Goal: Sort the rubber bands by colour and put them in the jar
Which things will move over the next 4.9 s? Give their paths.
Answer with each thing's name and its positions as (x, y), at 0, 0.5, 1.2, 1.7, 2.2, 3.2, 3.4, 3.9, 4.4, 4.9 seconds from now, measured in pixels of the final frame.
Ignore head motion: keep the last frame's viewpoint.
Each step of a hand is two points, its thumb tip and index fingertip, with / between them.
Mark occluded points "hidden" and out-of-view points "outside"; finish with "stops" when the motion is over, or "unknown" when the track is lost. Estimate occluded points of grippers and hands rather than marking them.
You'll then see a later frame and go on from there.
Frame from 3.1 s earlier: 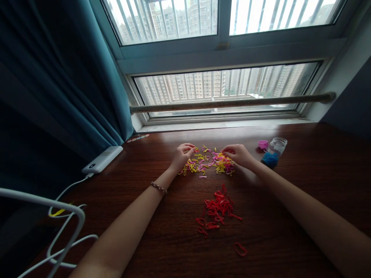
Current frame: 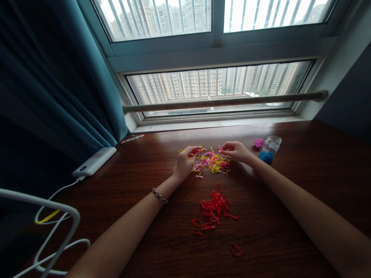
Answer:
red rubber band: hidden hidden hidden hidden hidden hidden (199, 159) (198, 155) (213, 181) (215, 188)
left hand: (199, 153)/(201, 149) (200, 153)/(201, 153) (189, 144)/(188, 143) (209, 166)/(209, 164) (211, 179)/(211, 177) (200, 162)/(204, 157) (199, 162)/(202, 158) (199, 155)/(198, 154) (211, 181)/(214, 181) (214, 188)/(215, 187)

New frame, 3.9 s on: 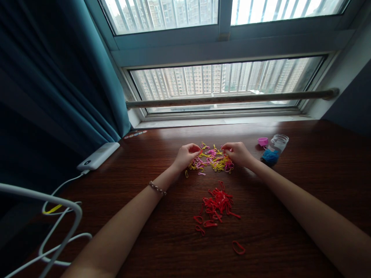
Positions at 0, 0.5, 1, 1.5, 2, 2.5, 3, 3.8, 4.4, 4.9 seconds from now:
red rubber band: (201, 152) (216, 178) (218, 186) hidden hidden hidden hidden hidden hidden hidden
red rubber band: hidden hidden (230, 159) (231, 157) (230, 170) (230, 189) stops
red rubber band: hidden hidden hidden hidden hidden (224, 155) (225, 156) (222, 176) (220, 184) (220, 184)
left hand: (202, 153)/(201, 151) (215, 178)/(217, 178) (217, 186)/(218, 185) (222, 177)/(230, 165) (215, 166)/(212, 168) (212, 163)/(217, 158) (211, 165)/(215, 159) (211, 156)/(211, 152) (219, 166)/(223, 166) (221, 174)/(231, 166)
right hand: (225, 150)/(221, 150) (225, 150)/(224, 150) (229, 148)/(227, 148) (231, 155)/(230, 155) (236, 172)/(228, 171) (224, 157)/(223, 157) (222, 153)/(221, 154) (226, 173)/(221, 173) (224, 161)/(224, 160) (229, 158)/(228, 158)

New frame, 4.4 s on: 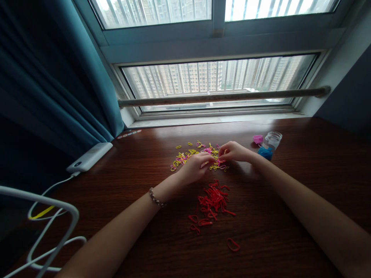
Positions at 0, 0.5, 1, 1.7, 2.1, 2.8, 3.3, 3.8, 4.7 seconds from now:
left hand: (214, 164)/(218, 165) (216, 172)/(226, 164) (216, 171)/(219, 165) (208, 159)/(211, 158) (210, 165)/(212, 169) (207, 160)/(208, 161) (209, 162)/(211, 163) (213, 165)/(215, 166) (189, 149)/(192, 148)
right hand: (219, 159)/(220, 158) (224, 157)/(224, 156) (225, 157)/(225, 157) (226, 154)/(224, 155) (223, 159)/(222, 159) (223, 157)/(218, 156) (220, 161)/(217, 161) (219, 159)/(218, 160) (216, 154)/(217, 158)

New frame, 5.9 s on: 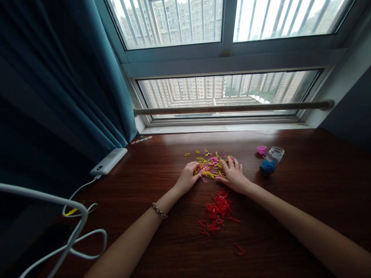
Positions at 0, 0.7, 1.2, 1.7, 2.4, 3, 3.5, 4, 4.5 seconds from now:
pile of yellow and pink rubber bands: (210, 167) (208, 160) (209, 161) (217, 161) (212, 161) (205, 163) (204, 164) (205, 164) (211, 162)
left hand: (202, 173)/(203, 165) (194, 153)/(195, 152) (195, 158)/(199, 155) (214, 161)/(217, 160) (212, 167)/(214, 167) (196, 153)/(197, 152) (192, 161)/(193, 154) (196, 166)/(197, 157) (208, 169)/(216, 167)
right hand: (217, 176)/(220, 159) (220, 151)/(218, 150) (226, 158)/(222, 156) (231, 163)/(226, 163) (217, 164)/(217, 165) (218, 165)/(216, 162) (219, 166)/(218, 165) (217, 161)/(216, 160) (217, 167)/(215, 168)

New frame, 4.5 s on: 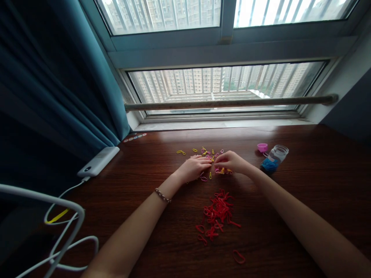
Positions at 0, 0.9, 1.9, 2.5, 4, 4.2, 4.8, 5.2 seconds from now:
left hand: (205, 169)/(214, 167) (204, 165)/(205, 165) (210, 166)/(211, 166) (202, 188)/(198, 190) (193, 157)/(198, 154) (191, 159)/(198, 156) (203, 166)/(210, 161) (197, 156)/(198, 152)
right hand: (215, 167)/(213, 169) (220, 157)/(215, 157) (209, 167)/(206, 158) (220, 150)/(216, 153) (225, 148)/(219, 146) (224, 148)/(221, 146) (225, 153)/(222, 152) (225, 154)/(224, 155)

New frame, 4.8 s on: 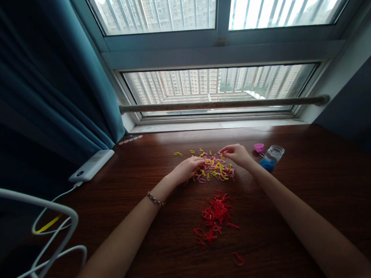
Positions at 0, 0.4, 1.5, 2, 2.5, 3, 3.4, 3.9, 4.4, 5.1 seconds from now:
pile of yellow and pink rubber bands: (213, 166) (209, 167) (202, 167) (199, 169) (202, 170) (207, 170) (205, 169) (203, 168) (204, 166) (206, 165)
left hand: (201, 167)/(208, 163) (195, 157)/(196, 154) (191, 156)/(189, 151) (190, 147)/(187, 143) (200, 175)/(205, 165) (192, 157)/(193, 154) (187, 160)/(188, 156) (192, 174)/(191, 166) (192, 185)/(188, 183) (198, 175)/(197, 170)
right hand: (223, 154)/(220, 153) (222, 155)/(222, 156) (211, 161)/(211, 153) (208, 168)/(201, 159) (209, 177)/(201, 170) (223, 157)/(220, 156) (224, 162)/(220, 161) (218, 168)/(216, 163) (229, 178)/(229, 178) (223, 166)/(220, 160)

